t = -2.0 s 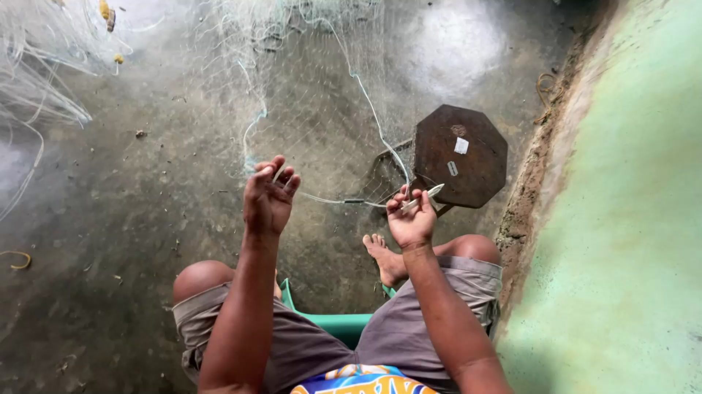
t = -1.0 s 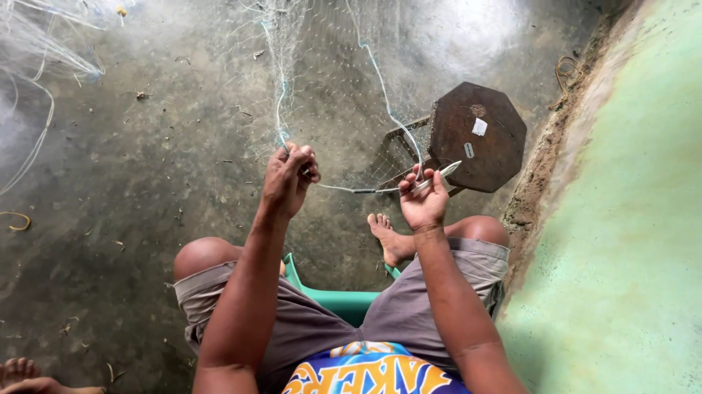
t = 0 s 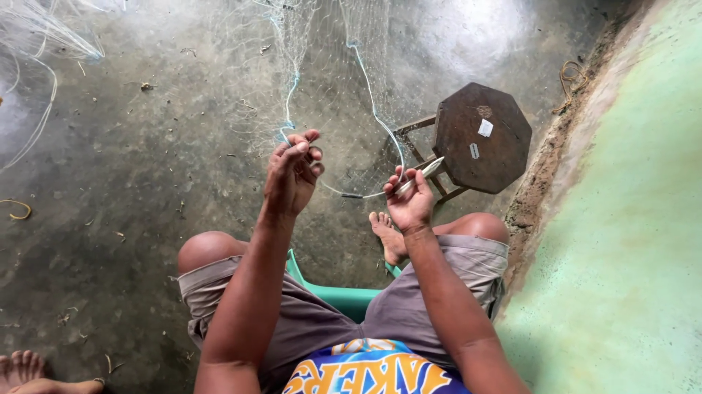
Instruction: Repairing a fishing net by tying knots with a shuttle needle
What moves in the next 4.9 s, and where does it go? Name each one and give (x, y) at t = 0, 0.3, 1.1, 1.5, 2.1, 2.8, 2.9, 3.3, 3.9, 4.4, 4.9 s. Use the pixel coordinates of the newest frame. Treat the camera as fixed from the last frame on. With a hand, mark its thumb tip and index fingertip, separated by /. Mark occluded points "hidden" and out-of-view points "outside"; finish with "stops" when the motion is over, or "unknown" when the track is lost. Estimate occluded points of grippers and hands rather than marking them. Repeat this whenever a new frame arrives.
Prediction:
translucent fishing net with pale blue weighted rope: (324, 88) (315, 72) (265, 61) (300, 63) (304, 66) (306, 68) (309, 68) (317, 72) (310, 68) (312, 64) (313, 56)
white shuttle needle: (420, 175) (406, 165) (348, 164) (340, 158) (364, 151) (352, 147) (350, 149) (355, 149) (358, 145) (365, 139) (409, 129)
left hand: (306, 144)/(305, 145) (300, 153)/(300, 155) (283, 149)/(279, 150) (329, 160)/(322, 159) (314, 147)/(309, 145) (351, 168)/(336, 140) (350, 159)/(337, 138) (347, 157)/(336, 142) (357, 157)/(344, 141) (343, 156)/(330, 142) (342, 166)/(331, 149)
right hand: (419, 171)/(409, 171) (392, 174)/(388, 163) (355, 171)/(350, 162) (348, 164)/(342, 156) (373, 151)/(359, 156) (361, 154)/(353, 152) (359, 154)/(351, 151) (361, 151)/(354, 153) (359, 152)/(359, 146) (361, 147)/(366, 137) (415, 124)/(413, 111)

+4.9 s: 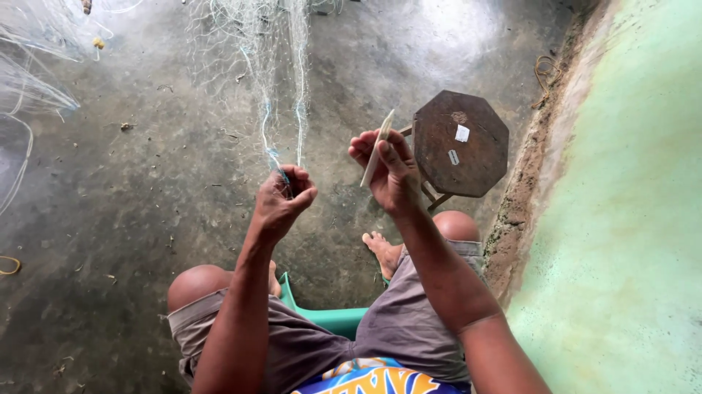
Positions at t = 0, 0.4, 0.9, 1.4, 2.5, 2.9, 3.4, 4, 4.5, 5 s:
translucent fishing net with pale blue weighted rope: (274, 88) (258, 90) (243, 102) (242, 104) (276, 110) (281, 112) (273, 112) (268, 95) (274, 97) (267, 110)
white shuttle needle: (377, 148) (449, 118) (344, 159) (303, 166) (352, 174) (312, 181) (303, 176) (288, 173) (295, 164) (306, 151)
left hand: (316, 190)/(305, 175) (290, 176)/(279, 166) (223, 179)/(232, 182) (238, 184)/(247, 187) (282, 176)/(281, 172) (282, 174)/(282, 173) (279, 174)/(279, 173) (294, 177)/(295, 175) (298, 178)/(303, 173) (296, 178)/(301, 170)
right hand: (383, 143)/(379, 130) (459, 115)/(454, 104) (345, 167)/(340, 160) (304, 166)/(298, 168) (353, 180)/(348, 180) (315, 187)/(313, 180) (308, 181)/(306, 178) (290, 179)/(292, 158) (297, 169)/(296, 162) (305, 148)/(307, 143)

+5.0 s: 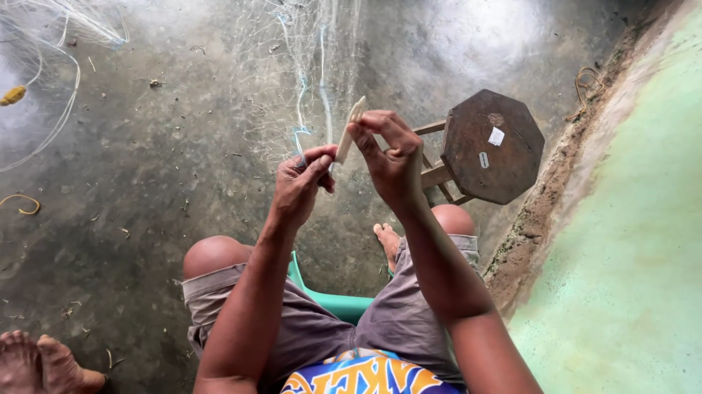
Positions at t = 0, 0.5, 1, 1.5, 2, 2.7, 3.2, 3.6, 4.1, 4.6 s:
translucent fishing net with pale blue weighted rope: (310, 82) (303, 83) (300, 84) (304, 95) (292, 81) (308, 88) (309, 79) (298, 68) (307, 62) (304, 56)
white shuttle needle: (350, 130) (369, 114) (366, 149) (344, 225) (377, 173) (355, 179) (368, 171) (406, 154) (328, 193) (336, 173)
left hand: (329, 157)/(334, 150) (324, 161)/(327, 149) (323, 169)/(324, 159) (326, 172)/(326, 162) (318, 165)/(319, 160) (322, 177)/(322, 167) (319, 170)/(320, 165) (308, 166)/(309, 161) stops
right hand: (350, 126)/(352, 122) (377, 109)/(370, 98) (339, 166)/(348, 152) (330, 204)/(316, 210) (341, 177)/(341, 176) (332, 176)/(333, 177) (338, 175)/(336, 175) (417, 140)/(401, 124) (324, 189)/(323, 186) (331, 157)/(332, 149)

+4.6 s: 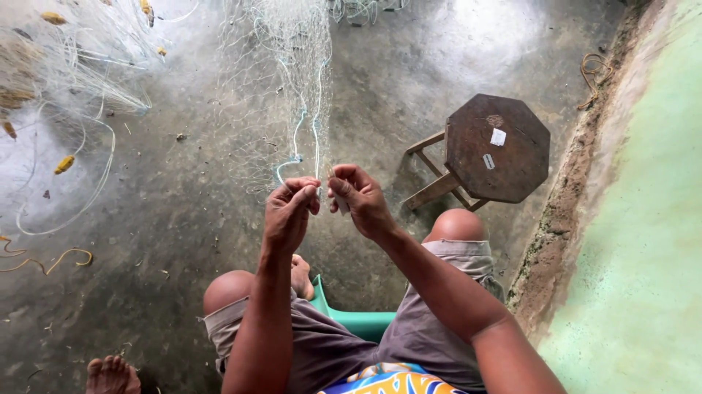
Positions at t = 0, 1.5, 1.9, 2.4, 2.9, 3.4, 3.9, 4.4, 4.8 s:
translucent fishing net with pale blue weighted rope: (296, 96) (305, 117) (296, 124) (288, 127) (291, 129) (279, 131) (281, 116) (277, 121) (286, 120)
white shuttle needle: (339, 195) (381, 200) (360, 228) (355, 230) (381, 217) (332, 215) (242, 239) (323, 198) (319, 196)
left hand: (312, 189)/(311, 186) (322, 197)/(321, 201) (302, 203)/(299, 204) (311, 201)/(291, 203) (315, 208)/(296, 211) (306, 205)/(287, 205) (292, 209)/(296, 213) (308, 198)/(287, 197) (310, 200)/(292, 196)
right hand: (332, 182)/(333, 174) (371, 208)/(364, 206) (352, 231)/(345, 226) (346, 230)/(338, 226) (362, 216)/(358, 217) (328, 211)/(322, 210) (267, 212)/(256, 219) (333, 202)/(326, 199) (324, 198)/(318, 197)

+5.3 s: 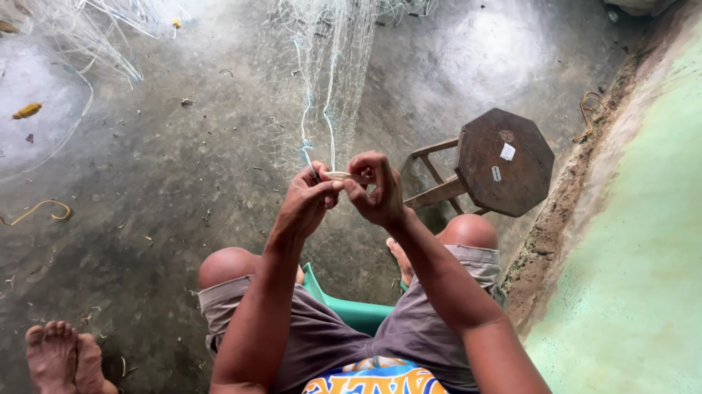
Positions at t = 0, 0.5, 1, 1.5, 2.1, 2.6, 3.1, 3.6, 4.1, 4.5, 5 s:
translucent fishing net with pale blue weighted rope: (318, 88) (325, 90) (318, 94) (314, 94) (321, 92) (316, 96) (321, 101) (325, 104) (316, 109) (314, 108) (319, 106)
white shuttle needle: (348, 176) (414, 179) (355, 181) (350, 177) (340, 179) (414, 202) (406, 237) (360, 240) (350, 257) (360, 256) (410, 239)
left hand: (342, 184)/(327, 176) (336, 176)/(317, 170) (337, 178)/(318, 171) (343, 180)/(328, 173) (349, 182)/(335, 173) (343, 173)/(324, 169) (342, 175)/(322, 172) (343, 178)/(322, 175) (332, 189)/(316, 187) (332, 172)/(310, 176) (324, 180)/(310, 175)
right hand: (345, 179)/(354, 168) (428, 176)/(411, 165) (359, 186)/(353, 178) (354, 181)/(349, 170) (334, 198)/(351, 166) (430, 203)/(424, 193) (420, 236)/(407, 233) (363, 230)/(357, 231) (341, 262)/(336, 261) (345, 261)/(341, 259) (391, 254)/(383, 253)

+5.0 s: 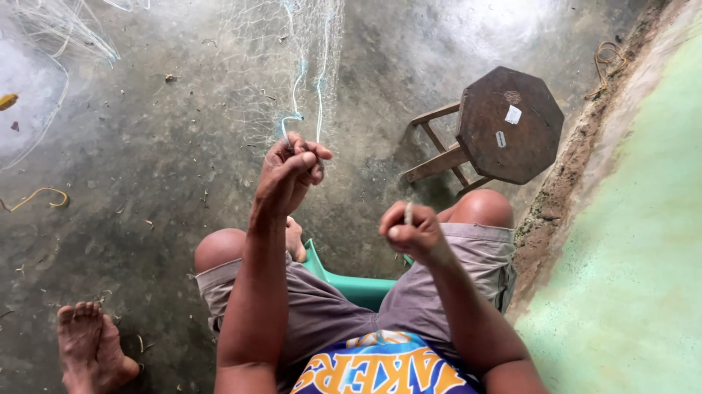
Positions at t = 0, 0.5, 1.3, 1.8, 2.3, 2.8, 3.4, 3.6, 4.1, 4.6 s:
translucent fishing net with pale blue weighted rope: (304, 74) (315, 60) (345, 33) (395, 54) (370, 57) (346, 53) (336, 47) (344, 52) (334, 54) (331, 57)
white shuttle needle: (408, 214) (435, 195) (425, 190) (399, 233) (352, 199) (363, 218) (366, 172) (378, 185) (376, 181) (375, 177)
small metal razor blade: (500, 139) (500, 139) (500, 139) (500, 139) (502, 134) (471, 155) (424, 140) (399, 144) (385, 148) (381, 141)
left hand: (315, 156)/(300, 152) (330, 167)/(312, 154) (338, 162)/(311, 158) (320, 187)/(295, 193) (286, 198)/(258, 193) (311, 176)/(287, 189) (350, 150)/(329, 149) (365, 151)/(341, 149) (372, 151)/(348, 149) (371, 150)/(351, 149)
right hand: (389, 231)/(381, 230) (416, 212)/(406, 214) (413, 195)/(401, 191) (396, 176)/(389, 176) (463, 143)/(503, 132) (467, 157)/(472, 157) (421, 143)/(426, 133) (396, 150)/(398, 143) (382, 151)/(385, 146) (381, 145)/(378, 141)

